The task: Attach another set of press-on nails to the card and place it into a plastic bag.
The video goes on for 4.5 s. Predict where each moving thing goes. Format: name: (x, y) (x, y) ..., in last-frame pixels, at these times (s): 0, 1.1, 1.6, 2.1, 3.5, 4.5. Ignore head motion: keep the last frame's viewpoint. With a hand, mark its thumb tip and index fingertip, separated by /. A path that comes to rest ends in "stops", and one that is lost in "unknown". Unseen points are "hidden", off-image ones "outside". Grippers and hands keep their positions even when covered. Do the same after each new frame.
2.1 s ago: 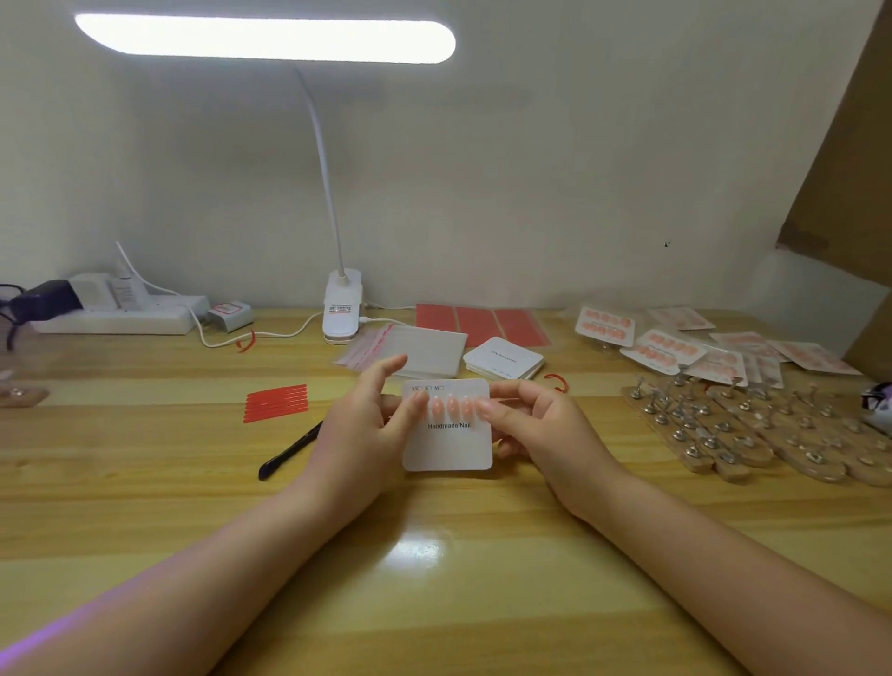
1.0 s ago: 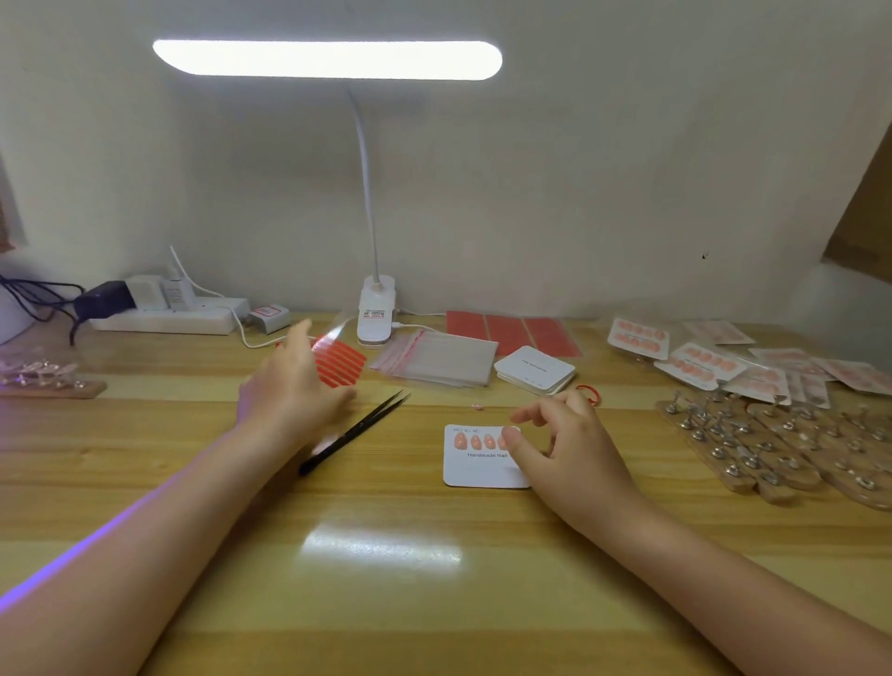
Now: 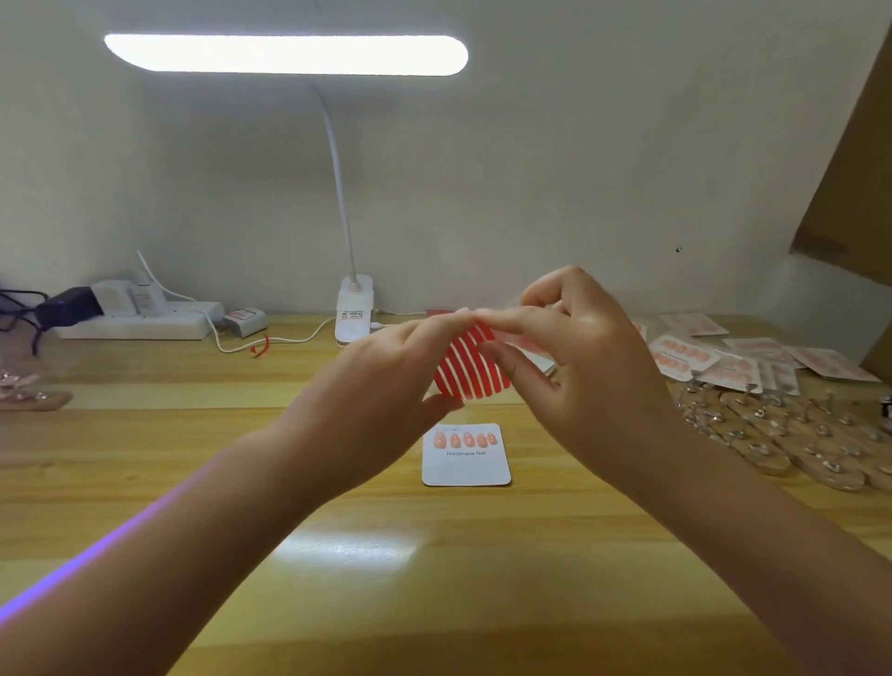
white card with pink press-on nails: (466, 454) (466, 454) (466, 454) (466, 454) (452, 391) (438, 314)
clear sheet of red tape strips: (470, 362) (303, 389) (288, 405) (273, 422) (273, 422) hidden
red tape strip: (496, 360) (458, 354) (447, 368) (455, 364) (414, 415) (460, 343)
left hand: (462, 415)/(474, 323) (316, 406)/(265, 411) (394, 321)/(407, 313) (454, 362)/(445, 321) (433, 382)/(422, 357) (460, 335)/(421, 299)
right hand: (489, 341)/(480, 301) (504, 354)/(476, 340) (505, 382)/(467, 363) (495, 391)/(460, 372) (487, 398)/(482, 393) (484, 324)/(464, 338)

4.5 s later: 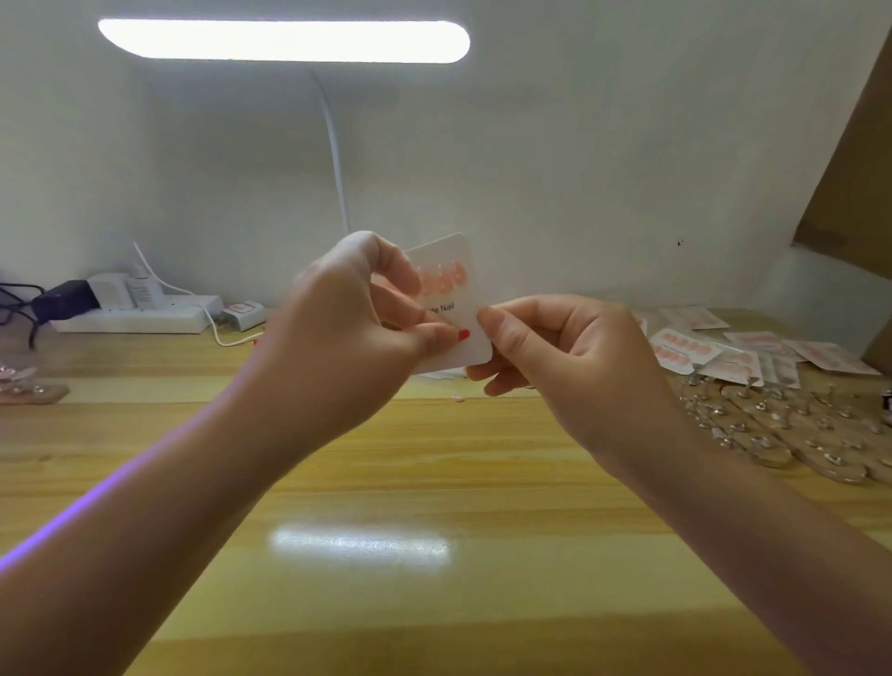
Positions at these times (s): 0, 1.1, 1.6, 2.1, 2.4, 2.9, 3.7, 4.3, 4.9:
white card with pink press-on nails: (440, 305) (435, 314) (450, 298) (461, 289) (464, 285) (452, 283) (446, 288) (438, 301) (463, 276)
red tape strip: (463, 334) hidden (479, 325) (471, 314) (479, 313) (466, 318) (458, 321) (448, 334) (464, 305)
left hand: (463, 326)/(423, 290) (454, 329)/(412, 304) (480, 353)/(429, 308) (459, 281)/(423, 258) (465, 328)/(446, 295) (437, 314)/(395, 294) (431, 312)/(382, 293) (432, 322)/(391, 299) (420, 283)/(398, 267)
right hand: (487, 315)/(466, 330) (461, 338)/(446, 342) (488, 327)/(484, 322) (503, 316)/(499, 308) (509, 310)/(507, 306) (503, 307)/(499, 303) (494, 314)/(485, 309) (474, 334)/(465, 324) (514, 305)/(507, 294)

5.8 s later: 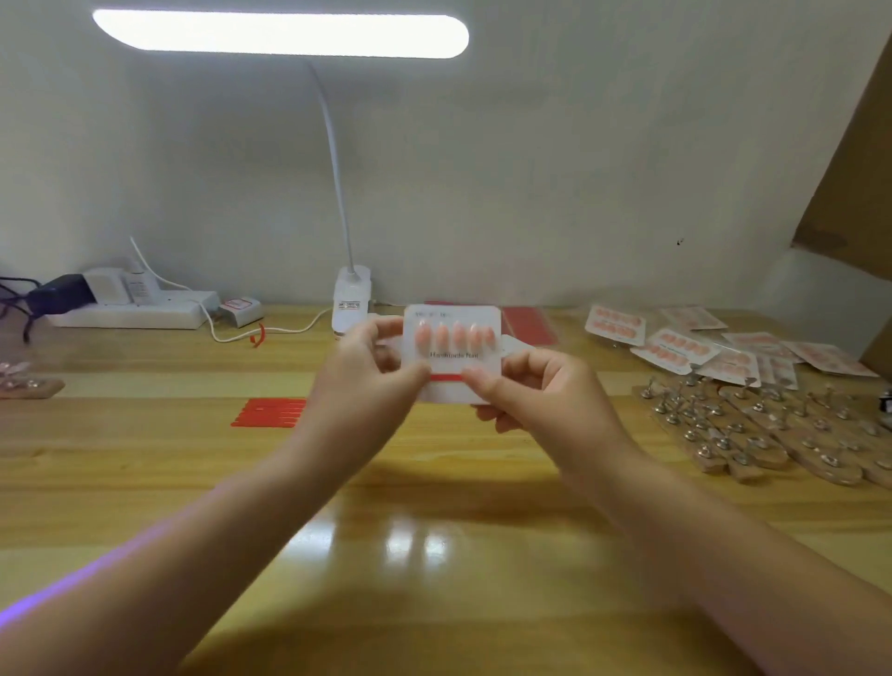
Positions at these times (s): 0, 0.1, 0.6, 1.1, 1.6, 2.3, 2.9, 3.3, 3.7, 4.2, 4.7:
white card with pink press-on nails: (453, 354) (450, 376) (448, 391) (440, 388) (442, 395) stops
red tape strip: (447, 378) (421, 396) (448, 413) (448, 412) hidden hidden hidden (456, 418) (426, 428) stops
left hand: (426, 364)/(420, 321) (451, 384)/(433, 339) (420, 387)/(435, 354) (456, 422)/(471, 367) (451, 419)/(454, 355) (450, 422)/(458, 373) (453, 420)/(458, 383) (451, 416)/(457, 371) (451, 419)/(462, 375) (455, 419)/(460, 378) (451, 417)/(458, 387)
right hand: (467, 373)/(477, 383) (461, 397)/(474, 406) (475, 431)/(463, 416) (464, 424)/(458, 412) (455, 428)/(445, 408) stops

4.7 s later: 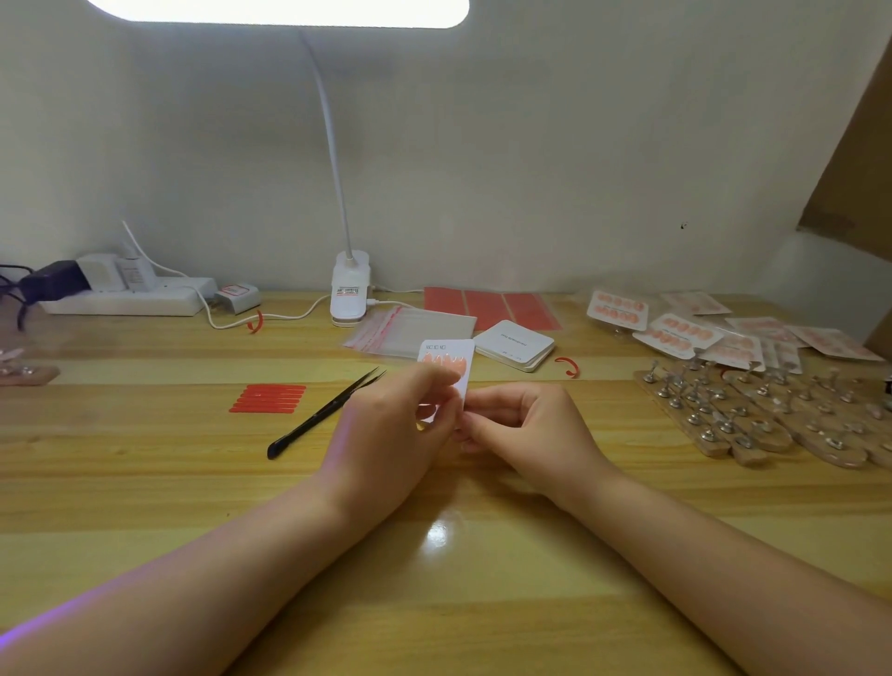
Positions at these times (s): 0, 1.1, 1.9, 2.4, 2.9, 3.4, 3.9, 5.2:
white card with pink press-on nails: (443, 383) (448, 378) (442, 355) (439, 359) (437, 363) (437, 382) (426, 382) (441, 395)
red tape strip: (425, 411) (463, 340) (614, 334) (596, 382) stops
left hand: (452, 402)/(459, 371) (454, 322)/(434, 313) (615, 307)/(591, 303) unknown
right hand: (454, 417)/(443, 398) (470, 411)/(468, 396) (490, 428)/(485, 446) unknown

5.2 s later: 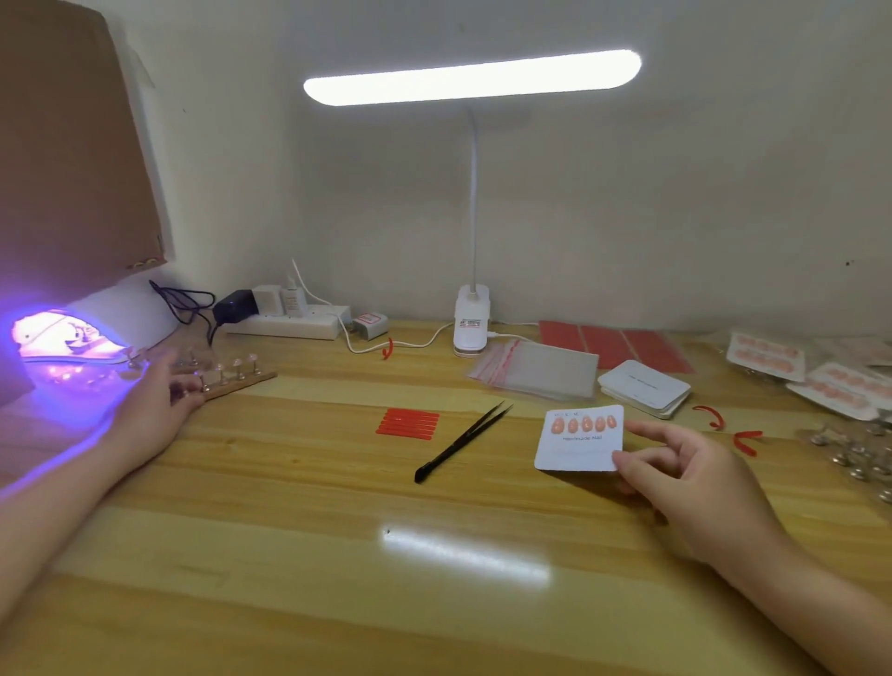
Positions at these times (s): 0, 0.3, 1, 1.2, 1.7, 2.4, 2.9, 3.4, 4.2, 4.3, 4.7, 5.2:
white card with pink press-on nails: (580, 438) (606, 443) (614, 462) (614, 462) (610, 460) (591, 483) (591, 483) (591, 483) (607, 485) (610, 483) (620, 492) (620, 492)
wooden nail holder with metal stands: (223, 386) (238, 376) (620, 395) (623, 411) (588, 415) (617, 430) (627, 428) (627, 444) (643, 450) stops
small metal nail stand: hidden hidden (641, 384) (644, 406) (605, 405) (625, 421) (632, 416) (633, 431) (634, 432) (634, 432) (633, 433) (632, 422)
pink press-on nail: hidden hidden (641, 368) (645, 389) (605, 389) (625, 407) (633, 402) (633, 418) (634, 422) (634, 421) (633, 422) (629, 411)
left hand: (202, 402)/(184, 356) (224, 390)/(194, 345) (557, 389)/(533, 315) (556, 407)/(541, 331) (525, 412)/(513, 348) (538, 416)/(533, 357) (523, 424)/(535, 351) (528, 431)/(548, 354) (569, 445)/(583, 373) (568, 445)/(590, 372) (558, 433)/(564, 362) (567, 427)/(567, 359)
right hand: (614, 456)/(613, 416) (639, 454)/(639, 414) (644, 417)/(659, 362) (643, 422)/(646, 380) (609, 467)/(634, 410) (624, 428)/(627, 408) (631, 420)/(640, 418) (633, 434)/(641, 432) (630, 427)/(626, 423) (626, 428)/(623, 428) (629, 427)/(626, 431) (633, 423)/(625, 428)

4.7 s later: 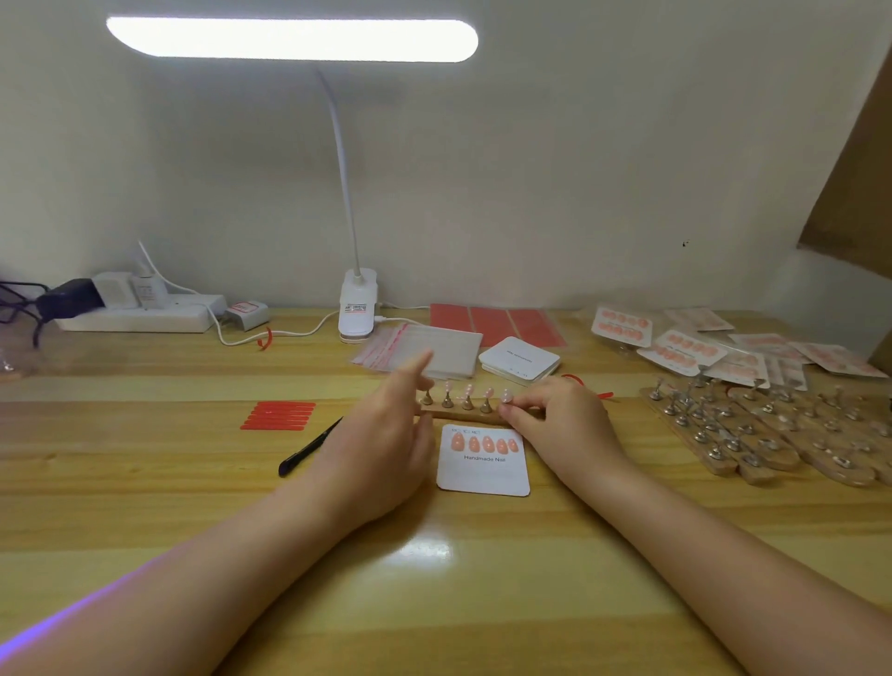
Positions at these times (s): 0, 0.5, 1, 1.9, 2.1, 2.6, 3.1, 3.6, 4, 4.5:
small metal nail stand: (506, 404) (499, 393) (465, 411) (465, 416) (465, 417) (465, 416) (509, 390) (512, 404) hidden hidden
pink press-on nail: (506, 394) (496, 383) (464, 404) (458, 417) (459, 417) (460, 415) (430, 396) (432, 400) (439, 406) (463, 410)
left hand: (430, 411)/(433, 339) (435, 403)/(431, 336) (468, 432)/(451, 342) (450, 421)/(445, 336) (461, 425)/(443, 337) (454, 415)/(441, 346) (432, 399)/(414, 338) (433, 402)/(416, 338) (443, 407)/(425, 342) (465, 413)/(443, 347)
right hand: (501, 399)/(500, 403) (500, 394)/(493, 400) (471, 420)/(465, 417) (470, 424)/(461, 414) (471, 422)/(460, 414) (475, 422)/(462, 418) (505, 388)/(504, 390) (500, 401)/(505, 397) (460, 430)/(461, 400) (464, 418)/(461, 423)

